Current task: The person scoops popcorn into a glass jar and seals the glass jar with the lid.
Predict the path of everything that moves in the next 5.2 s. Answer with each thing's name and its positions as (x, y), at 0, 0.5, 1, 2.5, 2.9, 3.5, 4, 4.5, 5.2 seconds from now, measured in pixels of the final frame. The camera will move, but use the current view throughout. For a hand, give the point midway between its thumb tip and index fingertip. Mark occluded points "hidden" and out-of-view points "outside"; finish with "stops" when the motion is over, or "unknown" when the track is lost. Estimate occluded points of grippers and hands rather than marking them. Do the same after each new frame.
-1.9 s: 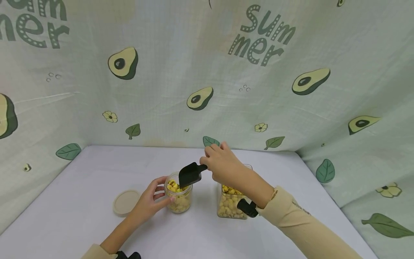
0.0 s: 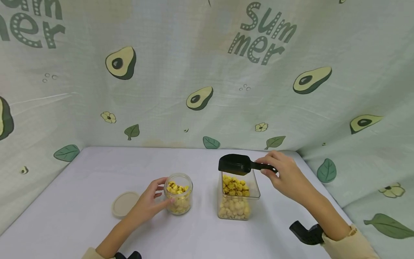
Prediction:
black plastic scoop: (239, 165) (244, 166) (249, 166) (247, 185) stops
left hand: (171, 191) (183, 187) (217, 192) (227, 189) stops
right hand: (260, 170) (267, 171) (271, 169) (254, 175) (246, 174) (251, 175) (254, 174) (253, 176) (257, 178)

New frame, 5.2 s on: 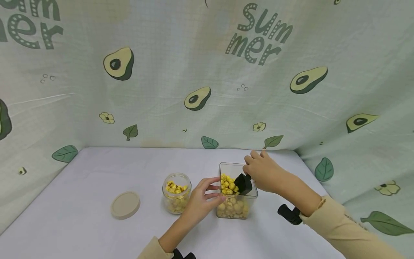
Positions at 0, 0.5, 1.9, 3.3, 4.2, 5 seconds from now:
black plastic scoop: (244, 183) (243, 183) (243, 182) (239, 188) (235, 187) (240, 185)
right hand: (255, 177) (254, 180) (258, 180) (249, 190) (246, 190) (253, 187)

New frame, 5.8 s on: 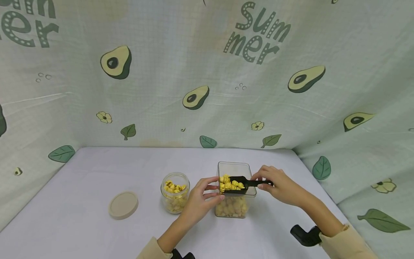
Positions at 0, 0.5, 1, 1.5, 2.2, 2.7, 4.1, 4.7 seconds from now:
black plastic scoop: (241, 183) (242, 183) (243, 182) (243, 183) (243, 179) (238, 175) (209, 173) (199, 174)
left hand: (224, 189) (223, 189) (223, 189) (223, 189) (216, 189) (184, 187) (169, 191) (169, 191)
right hand: (257, 187) (259, 187) (261, 187) (262, 188) (261, 185) (257, 181) (228, 176) (217, 175)

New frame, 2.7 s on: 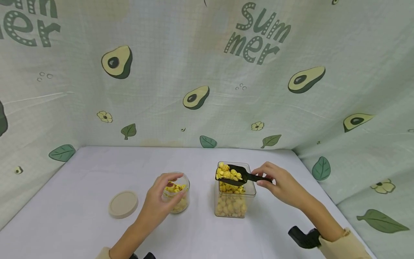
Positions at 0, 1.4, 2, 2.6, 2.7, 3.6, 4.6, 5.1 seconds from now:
black plastic scoop: (238, 175) (209, 173) (199, 173) (198, 173) (198, 173) (186, 172) (185, 175) (198, 164)
left hand: (184, 187) (169, 190) stops
right hand: (256, 181) (227, 176) (216, 174) (215, 173) (213, 172) (202, 169) (200, 167) (218, 162)

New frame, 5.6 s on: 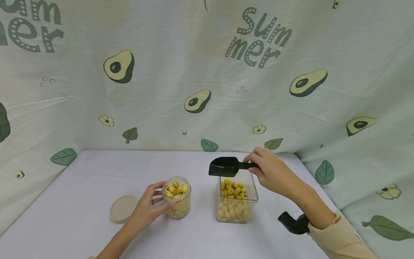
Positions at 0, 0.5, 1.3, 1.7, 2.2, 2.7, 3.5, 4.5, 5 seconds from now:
black plastic scoop: (228, 166) (240, 169) (244, 181) (243, 185) (237, 185) (234, 184) (240, 184) (234, 188) (236, 187)
left hand: (169, 195) (183, 196) (220, 194) (223, 194) stops
right hand: (250, 168) (261, 171) (262, 180) (259, 184) (254, 186) (251, 186) (256, 184) (250, 187) (253, 188)

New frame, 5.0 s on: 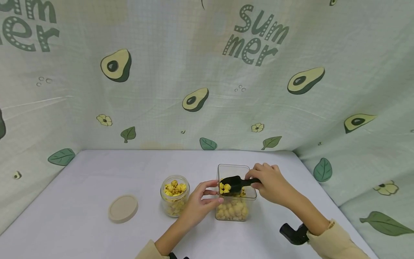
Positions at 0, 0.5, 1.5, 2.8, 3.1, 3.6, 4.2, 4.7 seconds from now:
black plastic scoop: (235, 185) (240, 185) (215, 172) (194, 172) (182, 180) (200, 168) (261, 168) (276, 188)
left hand: (222, 192) (222, 192) (167, 187) (167, 194) stops
right hand: (251, 186) (258, 186) (235, 176) (209, 170) (202, 180) (220, 172) (282, 181) (294, 199)

